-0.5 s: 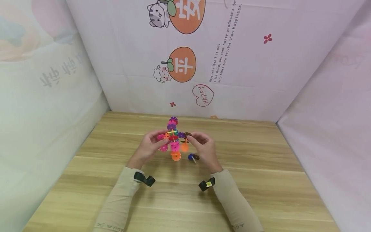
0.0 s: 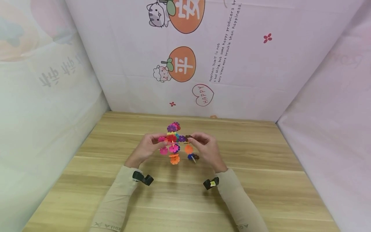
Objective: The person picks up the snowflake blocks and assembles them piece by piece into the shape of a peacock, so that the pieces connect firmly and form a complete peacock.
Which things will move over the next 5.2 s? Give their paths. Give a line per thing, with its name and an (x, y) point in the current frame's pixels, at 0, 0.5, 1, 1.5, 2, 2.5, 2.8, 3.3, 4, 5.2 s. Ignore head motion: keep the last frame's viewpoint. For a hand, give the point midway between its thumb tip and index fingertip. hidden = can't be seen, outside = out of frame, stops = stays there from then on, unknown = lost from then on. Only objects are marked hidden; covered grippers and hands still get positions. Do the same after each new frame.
multicolored snowflake block peacock assembly: (174, 142) (174, 142) (174, 144) (174, 144) (172, 147) (167, 155) (171, 159) (173, 158) (173, 156) (173, 147)
small blue, white and brown snowflake block piece: (193, 157) (193, 157) (193, 157) (193, 157) (193, 157) (193, 157) (192, 156) (190, 158) (187, 149) (187, 147)
left hand: (173, 140) (172, 140) (173, 141) (173, 141) (171, 145) (168, 151) (171, 154) (174, 154) (173, 155) (171, 146)
right hand: (193, 139) (193, 140) (192, 141) (191, 141) (190, 146) (197, 150) (194, 158) (194, 157) (190, 149) (192, 145)

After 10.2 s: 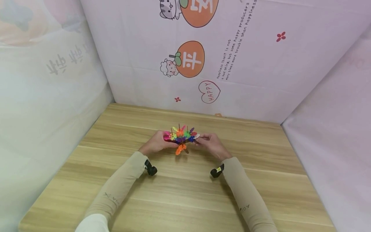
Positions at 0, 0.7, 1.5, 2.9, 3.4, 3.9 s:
multicolored snowflake block peacock assembly: (180, 138) (181, 137) (187, 140) (187, 144) (191, 141) (194, 134)
small blue, white and brown snowflake block piece: (195, 138) (196, 137) (200, 144) (201, 147) hidden hidden
left hand: (182, 142) (182, 141) (187, 142) (178, 141) (181, 137) (186, 132)
right hand: (199, 140) (199, 140) (204, 146) (202, 145) (205, 140) (209, 135)

